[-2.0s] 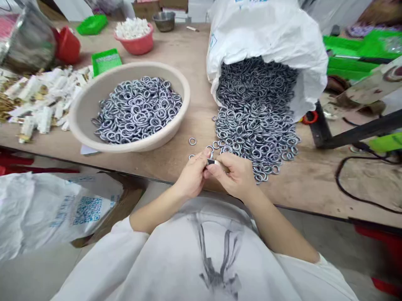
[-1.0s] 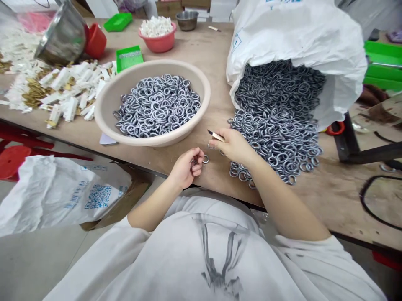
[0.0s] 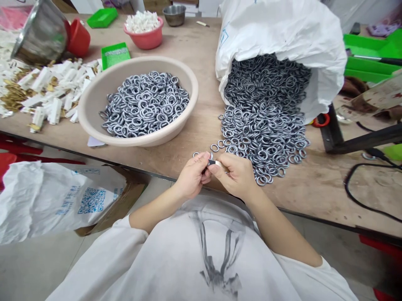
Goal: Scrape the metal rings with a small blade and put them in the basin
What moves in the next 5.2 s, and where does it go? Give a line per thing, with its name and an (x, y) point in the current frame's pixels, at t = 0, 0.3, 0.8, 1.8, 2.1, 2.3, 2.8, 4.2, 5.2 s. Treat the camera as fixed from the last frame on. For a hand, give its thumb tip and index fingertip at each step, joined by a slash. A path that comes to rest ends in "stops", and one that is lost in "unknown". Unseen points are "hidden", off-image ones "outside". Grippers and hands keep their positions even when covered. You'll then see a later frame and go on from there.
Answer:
small blade with cream handle: (214, 162) (209, 160) (195, 154) (211, 162) (218, 151) (221, 145) (216, 144) (223, 145) (219, 146)
silver metal ring: (210, 156) (204, 157) (173, 157) hidden hidden hidden hidden hidden hidden
silver metal ring: (195, 156) hidden hidden (207, 156) (210, 163) (202, 162) hidden hidden hidden
silver metal ring: (214, 148) (214, 148) (214, 148) (214, 148) (214, 148) (214, 148) (209, 156) (200, 165) hidden
left hand: (214, 154)/(206, 165) (208, 155)/(201, 166) (176, 153)/(178, 150) (211, 153)/(203, 165) (216, 161)/(207, 173) (207, 161)/(203, 172) (202, 152)/(202, 160) (203, 162)/(207, 155) (216, 155)/(212, 168)
right hand: (210, 165)/(222, 175) (205, 160)/(220, 172) (193, 159)/(196, 153) (208, 165)/(218, 175) (218, 149)/(226, 165) (216, 146)/(220, 146) (205, 150)/(207, 152) (222, 150)/(223, 145) (211, 152)/(210, 155)

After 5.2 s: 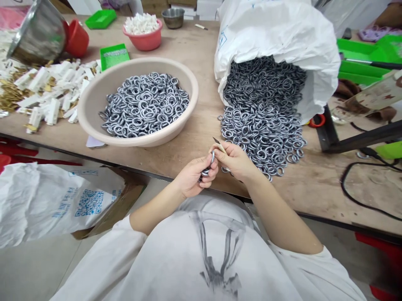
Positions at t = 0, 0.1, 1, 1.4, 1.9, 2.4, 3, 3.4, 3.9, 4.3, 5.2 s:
small blade with cream handle: (220, 145) (225, 150) (213, 160) (226, 132) (241, 133) (225, 149) (224, 150) (214, 164) (224, 138) (226, 142) (227, 149)
silver metal ring: (212, 157) (213, 156) (210, 156) (200, 161) hidden hidden hidden hidden hidden hidden hidden
silver metal ring: hidden hidden hidden hidden (233, 137) (215, 155) (213, 160) (210, 156) (209, 162) hidden hidden
silver metal ring: hidden hidden hidden hidden hidden hidden hidden hidden hidden (217, 146) (217, 160)
left hand: (217, 154)/(213, 167) (216, 153)/(211, 167) (217, 159)/(209, 170) (204, 158)/(207, 152) (209, 147)/(209, 146) (217, 149)/(215, 159) (219, 155)/(212, 167) (214, 153)/(208, 165) (213, 158)/(215, 163) (210, 148)/(206, 154) (219, 156)/(214, 166)
right hand: (212, 151)/(211, 155) (211, 155)/(211, 151) (211, 156)/(218, 170) (226, 135)/(229, 134) (231, 134)/(233, 142) (215, 152)/(220, 155) (213, 152)/(211, 155) (208, 167)/(215, 174) (217, 142)/(222, 141) (218, 143)/(220, 147) (226, 150)/(222, 161)

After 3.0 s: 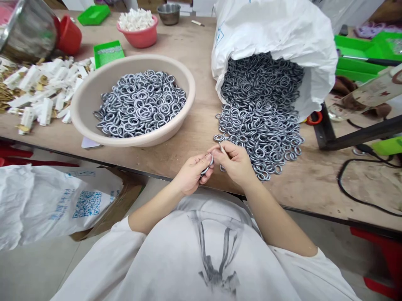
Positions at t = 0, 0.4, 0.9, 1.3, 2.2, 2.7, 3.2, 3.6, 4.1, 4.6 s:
small blade with cream handle: (222, 149) (212, 163) (222, 137) (224, 140) (225, 148) (218, 159) (214, 166) (220, 164) (223, 139) (235, 143)
silver metal ring: hidden hidden hidden (215, 145) (215, 159) (213, 162) (213, 158) (211, 160) hidden hidden
left hand: (217, 154)/(210, 166) (212, 152)/(206, 164) (211, 158)/(213, 163) (208, 147)/(205, 153) (217, 155)/(212, 165) (217, 159)/(211, 168) (214, 154)/(208, 164) (213, 156)/(211, 164) unknown
right hand: (211, 152)/(210, 154) (206, 166)/(214, 174) (215, 141)/(220, 139) (216, 142)/(218, 146) (224, 149)/(220, 160) (216, 160)/(229, 172) (209, 169)/(223, 178) (206, 166)/(206, 156) (220, 142)/(223, 143) (226, 139)/(222, 147)

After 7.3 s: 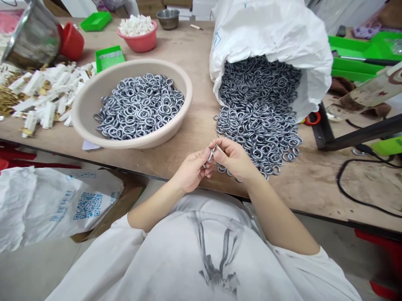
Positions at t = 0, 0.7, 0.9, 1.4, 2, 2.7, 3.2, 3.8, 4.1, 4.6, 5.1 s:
small blade with cream handle: (219, 148) (210, 158) (211, 143) (224, 140) (218, 145) (225, 148) (215, 159) (228, 140) (223, 143) (225, 151) (217, 162)
silver metal ring: (210, 155) (206, 155) (204, 161) (202, 158) hidden hidden hidden hidden hidden hidden hidden
left hand: (213, 147)/(209, 162) (208, 148)/(204, 160) (208, 152)/(201, 166) (203, 152)/(201, 165) (209, 151)/(209, 156) (220, 150)/(211, 162) (219, 152)/(209, 162) (214, 155)/(207, 167) (206, 151)/(208, 151) (217, 148)/(214, 162) (216, 146)/(209, 162)
right hand: (208, 153)/(209, 150) (204, 162)/(214, 173) (213, 146)/(219, 158) (211, 147)/(216, 148) (210, 150)/(211, 147) (220, 149)/(226, 158) (213, 159)/(227, 171) (216, 144)/(220, 150) (223, 145)/(223, 147) (211, 153)/(214, 153) (211, 163)/(220, 171)

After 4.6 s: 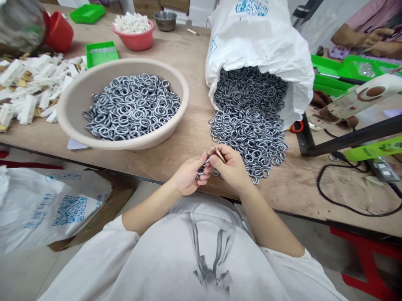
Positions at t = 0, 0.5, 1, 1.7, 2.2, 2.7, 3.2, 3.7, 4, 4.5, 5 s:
small blade with cream handle: (220, 155) (211, 165) (209, 161) (218, 141) (221, 145) (226, 151) (224, 158) (217, 161) (214, 163) (236, 150) (253, 139)
silver metal ring: (209, 158) (208, 157) (208, 156) (197, 160) hidden hidden hidden hidden hidden hidden hidden
silver metal ring: hidden hidden hidden hidden (214, 161) (214, 161) (218, 156) (213, 155) (213, 156) (168, 111) hidden
left hand: (212, 152)/(208, 166) (211, 150)/(204, 166) (211, 149)/(204, 164) (204, 153)/(205, 152) (215, 158)/(218, 166) (217, 155)/(217, 169) (227, 160)/(217, 168) (218, 153)/(209, 163) (218, 154)/(209, 163) (175, 114)/(176, 110) (210, 128)/(208, 123)
right hand: (206, 156)/(209, 156) (206, 167)/(214, 174) (205, 164)/(215, 175) (218, 143)/(221, 146) (217, 152)/(216, 160) (219, 153)/(215, 160) (213, 161)/(214, 159) (213, 163)/(216, 170) (210, 165)/(219, 173) (241, 138)/(243, 151) (264, 124)/(263, 135)

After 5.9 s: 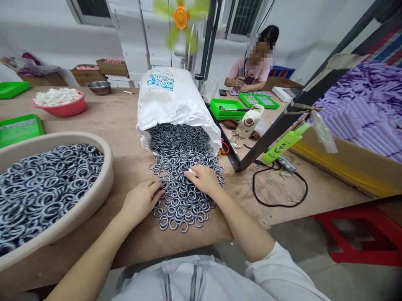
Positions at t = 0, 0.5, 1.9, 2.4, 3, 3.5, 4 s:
small blade with cream handle: (190, 171) hidden (163, 214) (156, 219) (167, 192) (156, 203) (157, 210)
silver metal ring: hidden hidden (154, 214) (152, 213) (142, 224) hidden hidden
left hand: (162, 190)/(163, 189) (163, 192)/(164, 191) (150, 211)/(153, 222) (153, 211)/(153, 225) (143, 219)/(151, 226) (142, 210)/(145, 217) (153, 213)/(155, 222)
right hand: (184, 172)/(189, 175) (173, 183)/(174, 178) (151, 222)/(155, 211) (152, 226)/(165, 231) (159, 196)/(166, 195) (149, 211)/(157, 212) (142, 217)/(150, 209)

